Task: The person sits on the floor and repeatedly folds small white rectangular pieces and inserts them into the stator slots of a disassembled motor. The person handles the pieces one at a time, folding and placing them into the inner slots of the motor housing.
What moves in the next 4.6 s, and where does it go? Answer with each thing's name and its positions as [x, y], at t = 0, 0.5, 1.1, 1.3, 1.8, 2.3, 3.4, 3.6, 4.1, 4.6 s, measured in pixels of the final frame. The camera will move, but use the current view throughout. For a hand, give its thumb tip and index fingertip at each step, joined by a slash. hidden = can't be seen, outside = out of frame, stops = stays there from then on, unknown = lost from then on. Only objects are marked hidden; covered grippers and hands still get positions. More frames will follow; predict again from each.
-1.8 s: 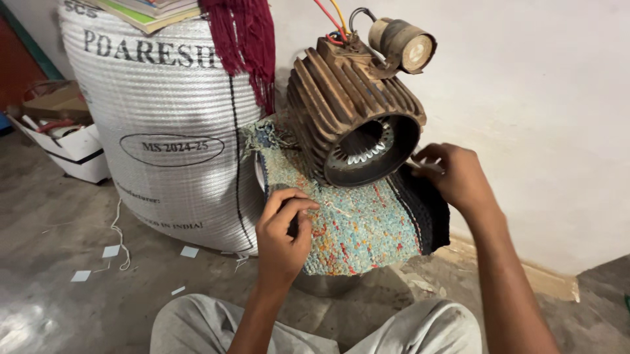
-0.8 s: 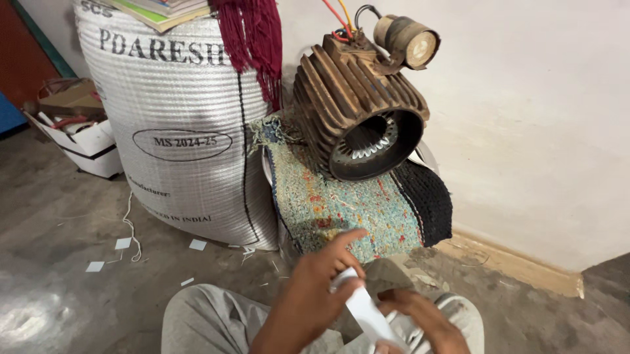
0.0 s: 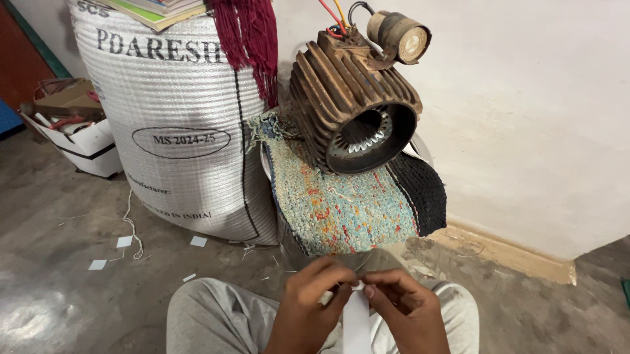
white rectangular paper strip: [355, 323] [367, 306] [395, 195] [393, 188] [380, 163] [384, 162] [406, 152] [407, 154] [430, 161] [419, 165]
left hand: [355, 286]/[354, 275] [369, 265]/[370, 253] [393, 162]/[393, 155] [390, 153]/[390, 148] [375, 135]/[375, 132] [381, 133]/[376, 131] [409, 126]/[404, 121] [409, 126]/[405, 123] [426, 135]/[423, 132] [419, 134]/[414, 132]
right hand: [370, 290]/[368, 280] [378, 272]/[378, 261] [395, 166]/[395, 162] [395, 161]/[395, 159] [383, 142]/[380, 141] [384, 136]/[384, 135] [409, 132]/[407, 130] [409, 135]/[407, 131] [428, 139]/[426, 138] [421, 135]/[423, 133]

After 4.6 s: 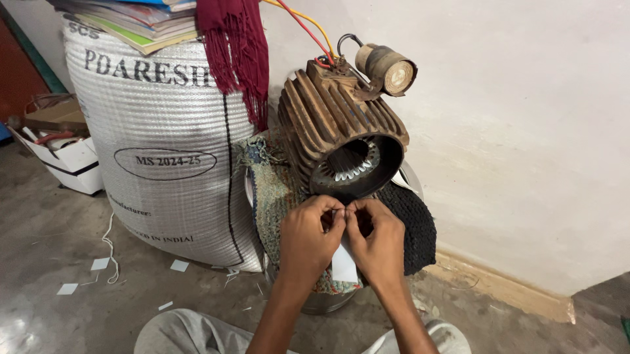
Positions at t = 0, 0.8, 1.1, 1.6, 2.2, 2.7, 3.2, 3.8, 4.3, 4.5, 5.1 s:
white rectangular paper strip: [344, 256] [345, 262] [327, 248] [316, 249] [331, 246] [332, 250] [335, 247] [333, 239] [307, 253] [308, 263] [350, 250]
left hand: [344, 212]/[340, 208] [343, 231]/[342, 218] [322, 216]/[322, 207] [313, 215]/[315, 208] [329, 213]/[332, 206] [329, 215]/[329, 208] [339, 214]/[336, 208] [319, 208]/[326, 198] [304, 221]/[305, 217] [302, 230]/[297, 230] [351, 220]/[351, 217]
right hand: [350, 212]/[353, 208] [357, 227]/[357, 221] [333, 217]/[334, 209] [326, 216]/[328, 211] [339, 212]/[342, 208] [340, 214]/[343, 213] [344, 212]/[348, 210] [343, 210]/[343, 208] [315, 221]/[316, 218] [316, 226]/[314, 226] [362, 219]/[358, 216]

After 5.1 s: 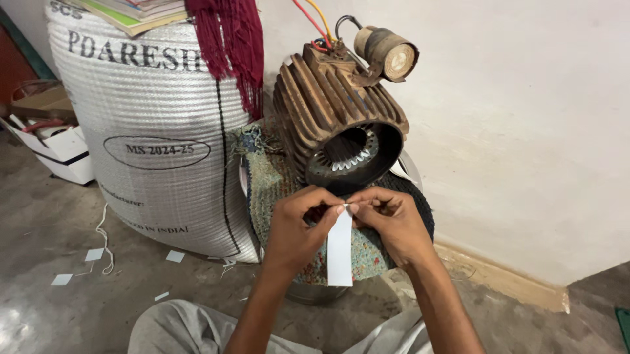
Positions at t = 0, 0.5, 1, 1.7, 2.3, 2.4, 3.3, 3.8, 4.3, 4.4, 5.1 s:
white rectangular paper strip: [340, 246] [382, 226] [419, 245] [353, 225] [339, 255] [322, 259] [309, 246] [315, 241] [304, 257] [304, 251] [322, 217]
left hand: [342, 210]/[342, 206] [381, 191]/[379, 188] [422, 205]/[420, 199] [356, 193]/[350, 186] [336, 220]/[333, 215] [320, 222]/[314, 218] [304, 231]/[302, 216] [309, 241]/[307, 230] [304, 277]/[295, 267] [299, 271]/[291, 264] [329, 238]/[332, 226]
right hand: [356, 209]/[351, 205] [393, 194]/[388, 191] [423, 208]/[423, 207] [367, 194]/[370, 191] [347, 220]/[348, 219] [334, 221]/[335, 219] [314, 233]/[319, 219] [317, 243]/[321, 234] [314, 278]/[318, 277] [313, 275]/[318, 277] [341, 242]/[342, 234]

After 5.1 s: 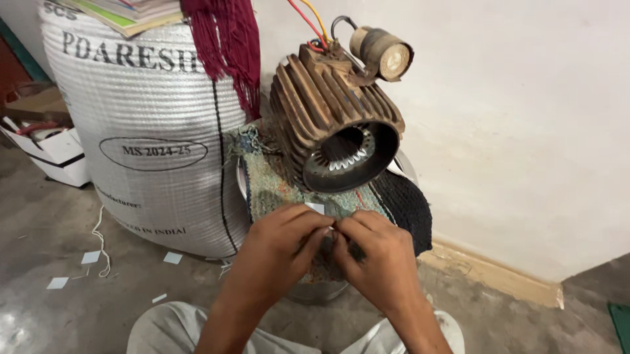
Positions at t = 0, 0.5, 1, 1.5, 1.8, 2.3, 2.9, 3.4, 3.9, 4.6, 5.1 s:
white rectangular paper strip: [317, 210] [314, 221] [308, 216] [302, 212] [300, 210] [265, 232] [249, 226] [212, 254] [217, 231] [165, 250] [196, 216]
left hand: [324, 233]/[328, 220] [304, 228]/[299, 223] [327, 257]/[327, 246] [300, 202]/[294, 201] [294, 202]/[295, 196] [262, 217]/[262, 216] [244, 210]/[246, 212] [209, 235]/[209, 234] [212, 217]/[214, 211] [161, 230]/[164, 223] [175, 196]/[184, 193]
right hand: [337, 237]/[339, 228] [316, 225]/[323, 212] [342, 239]/[352, 243] [346, 179]/[349, 183] [336, 134]/[344, 124] [302, 158]/[311, 126] [303, 120]/[291, 138] [271, 141]/[274, 148] [276, 122]/[281, 132] [251, 138]/[260, 154] [216, 208]/[218, 208]

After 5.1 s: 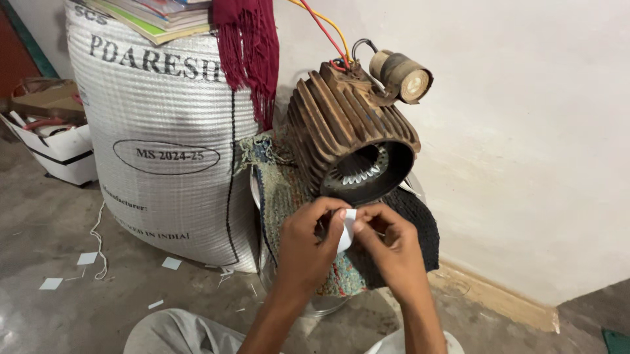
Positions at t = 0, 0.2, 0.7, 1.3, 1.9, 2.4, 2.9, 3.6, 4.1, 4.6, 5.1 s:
white rectangular paper strip: [346, 229] [387, 228] [391, 230] [372, 187] [367, 197] [363, 205] [388, 258] [398, 245] [394, 243] [394, 237] [393, 228]
left hand: [342, 211]/[343, 209] [389, 219]/[390, 214] [392, 235]/[385, 227] [360, 215]/[359, 199] [363, 238]/[363, 231] [374, 231]/[377, 222] [382, 244]/[378, 220] [392, 218]/[390, 204] [390, 211]/[390, 202] [392, 206]/[386, 199] [388, 197]/[385, 193]
right hand: [356, 222]/[356, 222] [389, 227]/[388, 228] [399, 232]/[403, 225] [383, 208]/[388, 206] [376, 230]/[382, 223] [408, 231]/[396, 226] [395, 237]/[390, 242] [400, 221]/[404, 209] [392, 204]/[392, 202] [393, 206]/[393, 199] [393, 198]/[391, 195]

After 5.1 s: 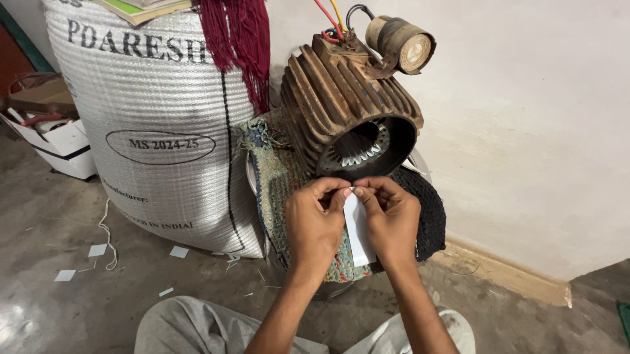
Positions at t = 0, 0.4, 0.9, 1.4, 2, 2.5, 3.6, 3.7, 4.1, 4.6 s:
white rectangular paper strip: [357, 227] [342, 223] [338, 223] [337, 237] [340, 251] [352, 266] [350, 284] [351, 263] [356, 196] [351, 198]
left hand: [348, 189]/[345, 184] [335, 185]/[335, 177] [332, 184]/[330, 177] [331, 193]/[331, 188] [348, 223]/[338, 220] [334, 235]/[329, 240] [346, 229]/[344, 222] [343, 212]/[341, 209] [348, 157]/[340, 158] [344, 164]/[340, 161]
right hand: [359, 189]/[357, 185] [347, 183]/[347, 182] [345, 184]/[345, 182] [341, 192]/[344, 190] [357, 224]/[356, 216] [384, 239]/[380, 236] [359, 231]/[365, 222] [355, 217]/[360, 208] [356, 159]/[360, 158] [360, 161]/[354, 163]

